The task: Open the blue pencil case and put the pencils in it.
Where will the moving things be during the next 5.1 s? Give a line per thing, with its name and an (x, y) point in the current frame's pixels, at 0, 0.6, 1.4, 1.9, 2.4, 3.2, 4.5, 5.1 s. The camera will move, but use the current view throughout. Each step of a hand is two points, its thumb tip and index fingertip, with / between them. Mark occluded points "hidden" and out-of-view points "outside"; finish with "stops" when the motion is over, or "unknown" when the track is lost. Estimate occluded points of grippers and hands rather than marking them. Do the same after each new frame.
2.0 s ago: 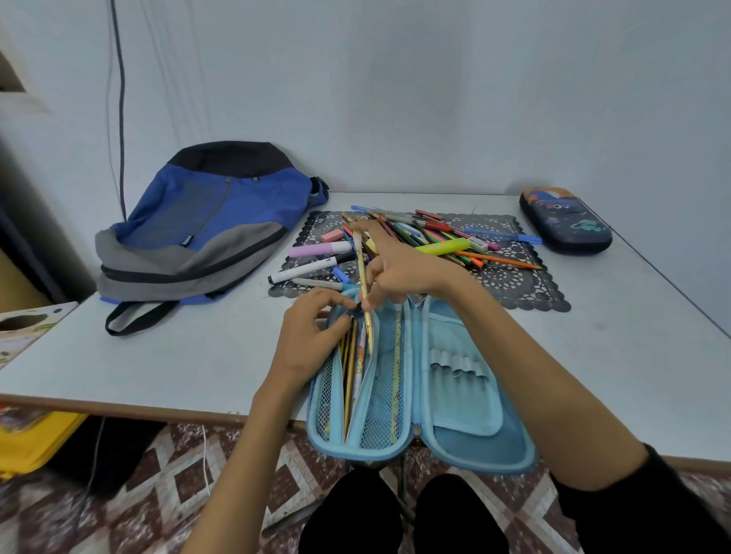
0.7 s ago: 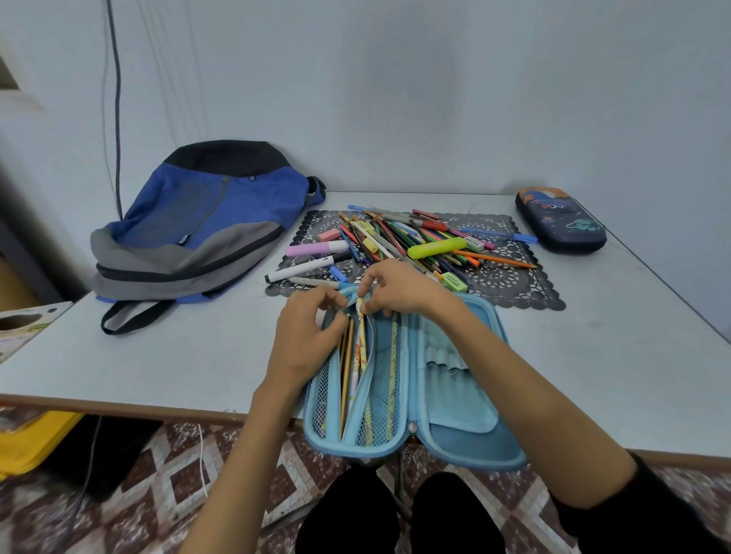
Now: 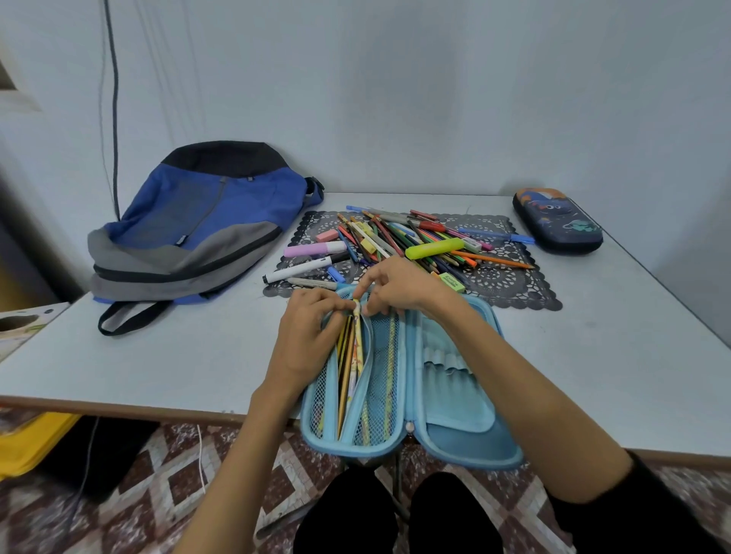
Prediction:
yellow patterned pencil: (360, 356) (362, 358) (362, 369) (372, 372) (376, 371) (358, 365) stops
black pencil with orange end: hidden hidden hidden hidden hidden hidden (421, 258) (420, 213)
left hand: (341, 307)/(356, 306) (353, 315)/(355, 308) (356, 318)/(355, 308) (356, 319)/(364, 314) (354, 323)/(366, 319) (359, 335)/(367, 317) (341, 316)/(343, 304) (338, 318)/(333, 327)
right hand: (363, 312)/(358, 301) (358, 326)/(354, 298) (361, 302)/(360, 278) (364, 299)/(360, 282) (364, 297)/(356, 284) (361, 297)/(360, 283) (430, 271)/(433, 279) (441, 190)/(439, 187)

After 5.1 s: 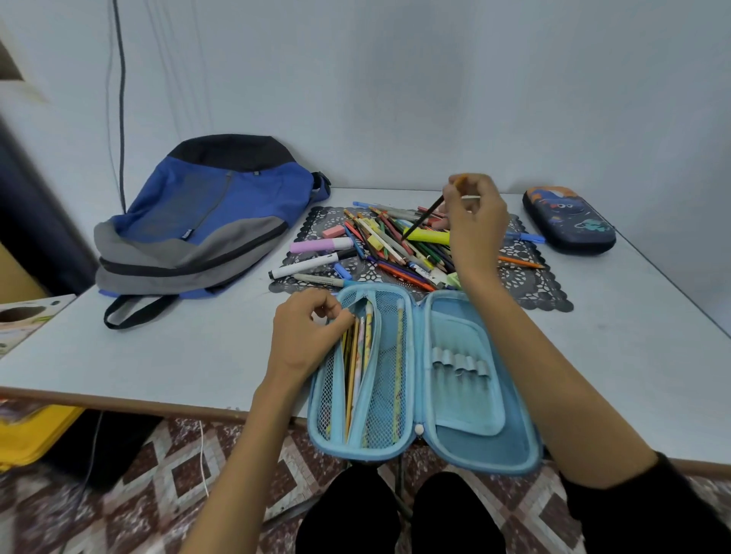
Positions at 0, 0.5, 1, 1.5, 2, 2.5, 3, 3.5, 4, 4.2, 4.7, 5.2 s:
black pencil with orange end: (431, 210) (367, 302) (351, 348) (348, 357) (347, 358) (347, 358) (347, 358) hidden hidden hidden hidden hidden
green pencil: hidden hidden hidden hidden (418, 248) (428, 250) (421, 236) (357, 326) (352, 348) (348, 355) stops
right hand: (452, 186)/(450, 184) (375, 261)/(382, 247) (357, 316)/(358, 298) (356, 321)/(360, 296) (418, 257)/(414, 254) (445, 247)/(443, 254) (443, 180)/(442, 180) (365, 278)/(369, 275) (360, 322)/(362, 302) (356, 326)/(362, 301) (439, 257)/(433, 255) (452, 266)/(453, 276)

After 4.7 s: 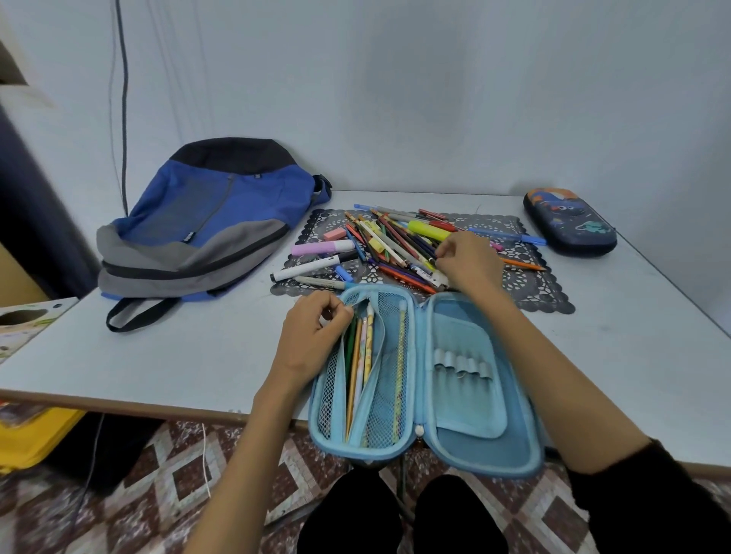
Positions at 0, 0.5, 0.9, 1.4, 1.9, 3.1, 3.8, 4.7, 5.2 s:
gray-brown pencil: hidden hidden (441, 258) (432, 239) (359, 349) (354, 363) stops
red pencil: hidden hidden hidden hidden hidden (407, 245) (408, 247) (386, 276) (362, 366)
right hand: (441, 259)/(435, 257) (454, 268)/(455, 278) (454, 248)/(455, 262) (481, 191)/(476, 194) (372, 295)/(366, 291) (424, 250)/(415, 252) (417, 251)/(428, 269) (407, 217)/(404, 216) (373, 310)/(371, 301)

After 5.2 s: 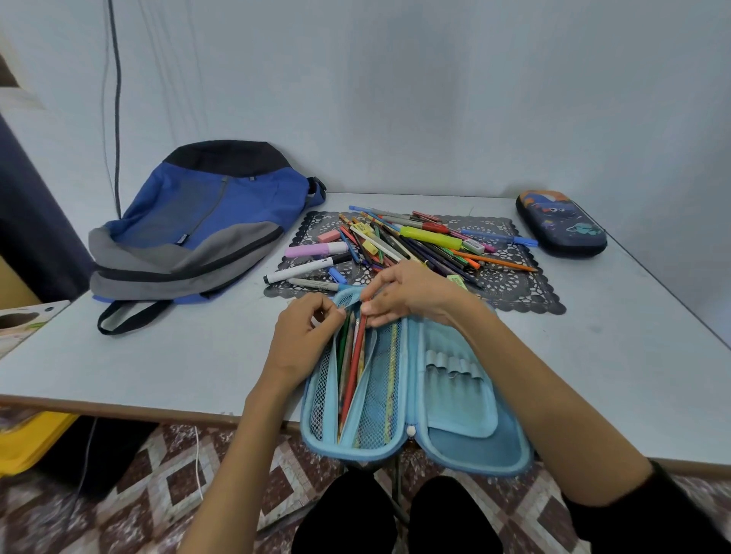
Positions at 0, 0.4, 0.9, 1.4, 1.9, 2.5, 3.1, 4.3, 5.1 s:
dark purple pencil: (434, 257) (434, 257) (432, 258) (430, 260) (433, 232) (366, 299) (342, 357) stops
pale pink pencil: hidden hidden hidden hidden hidden hidden hidden (440, 262) (386, 262)
right hand: (365, 312)/(363, 303) (353, 326)/(358, 315) (389, 283)/(388, 281) (442, 273)/(449, 274) (449, 219)/(452, 214) (380, 251)/(383, 244) (345, 327)/(352, 319) (451, 269)/(454, 274) (402, 207)/(399, 213)

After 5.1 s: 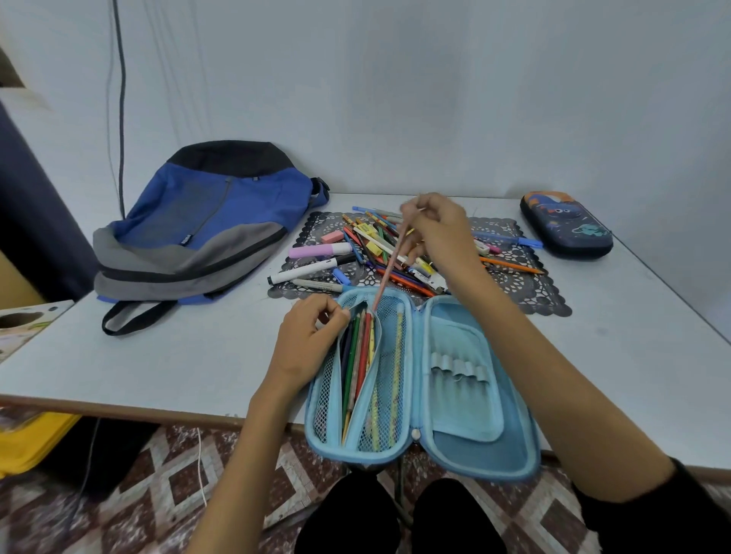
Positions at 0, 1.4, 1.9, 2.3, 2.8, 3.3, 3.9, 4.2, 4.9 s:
pale pink pencil: (392, 263) (377, 303) (369, 351) (370, 358) (368, 362) (370, 362) (371, 363) (371, 364) (365, 366)
left hand: (347, 310)/(341, 325) (346, 310)/(340, 324) (346, 310)/(338, 324) (346, 310)/(339, 324) (346, 310)/(341, 323) (346, 310)/(341, 323) (345, 316)/(365, 320) (351, 318)/(370, 322) (365, 325)/(377, 313)
right hand: (408, 207)/(404, 214) (377, 252)/(378, 243) (354, 310)/(362, 303) (365, 309)/(365, 306) (361, 323)/(357, 318) (367, 326)/(359, 319) (377, 335)/(362, 317) (376, 320)/(366, 305) (372, 319)/(363, 302)

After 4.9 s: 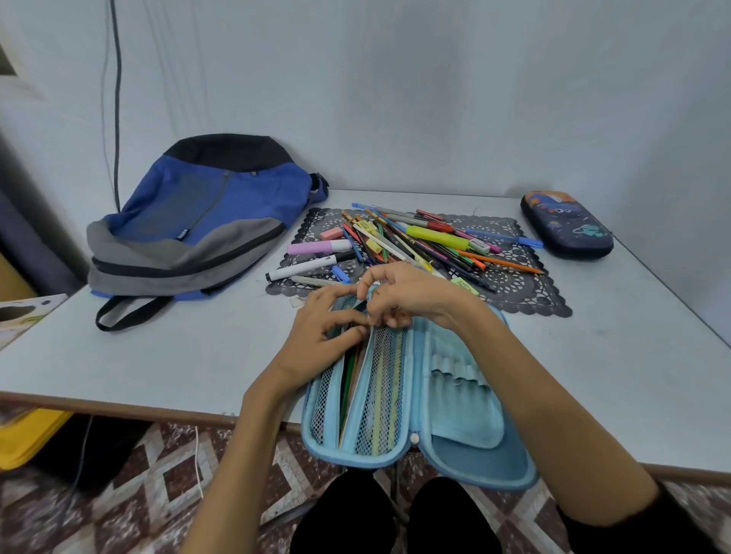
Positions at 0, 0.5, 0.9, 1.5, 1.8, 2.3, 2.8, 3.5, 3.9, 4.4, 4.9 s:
black pencil: hidden hidden (429, 256) (424, 254) (423, 252) (405, 234) (363, 314) (364, 353) (362, 358) (366, 364) (368, 367)
left hand: (365, 324)/(377, 312) (364, 327)/(381, 311) (351, 322)/(364, 310) (349, 319)/(358, 311) (348, 319)/(355, 311) (347, 319)/(354, 312) (347, 318)/(354, 314) (345, 316)/(344, 312) (352, 321)/(363, 326) (362, 334)/(373, 337) (374, 341)/(371, 335)
right hand: (371, 318)/(363, 301) (373, 319)/(363, 301) (374, 327)/(362, 309) (444, 265)/(436, 268) (445, 258)/(442, 265) (437, 164)/(433, 170) (356, 256)/(361, 256) (356, 315)/(360, 299) (365, 304)/(367, 293) stops

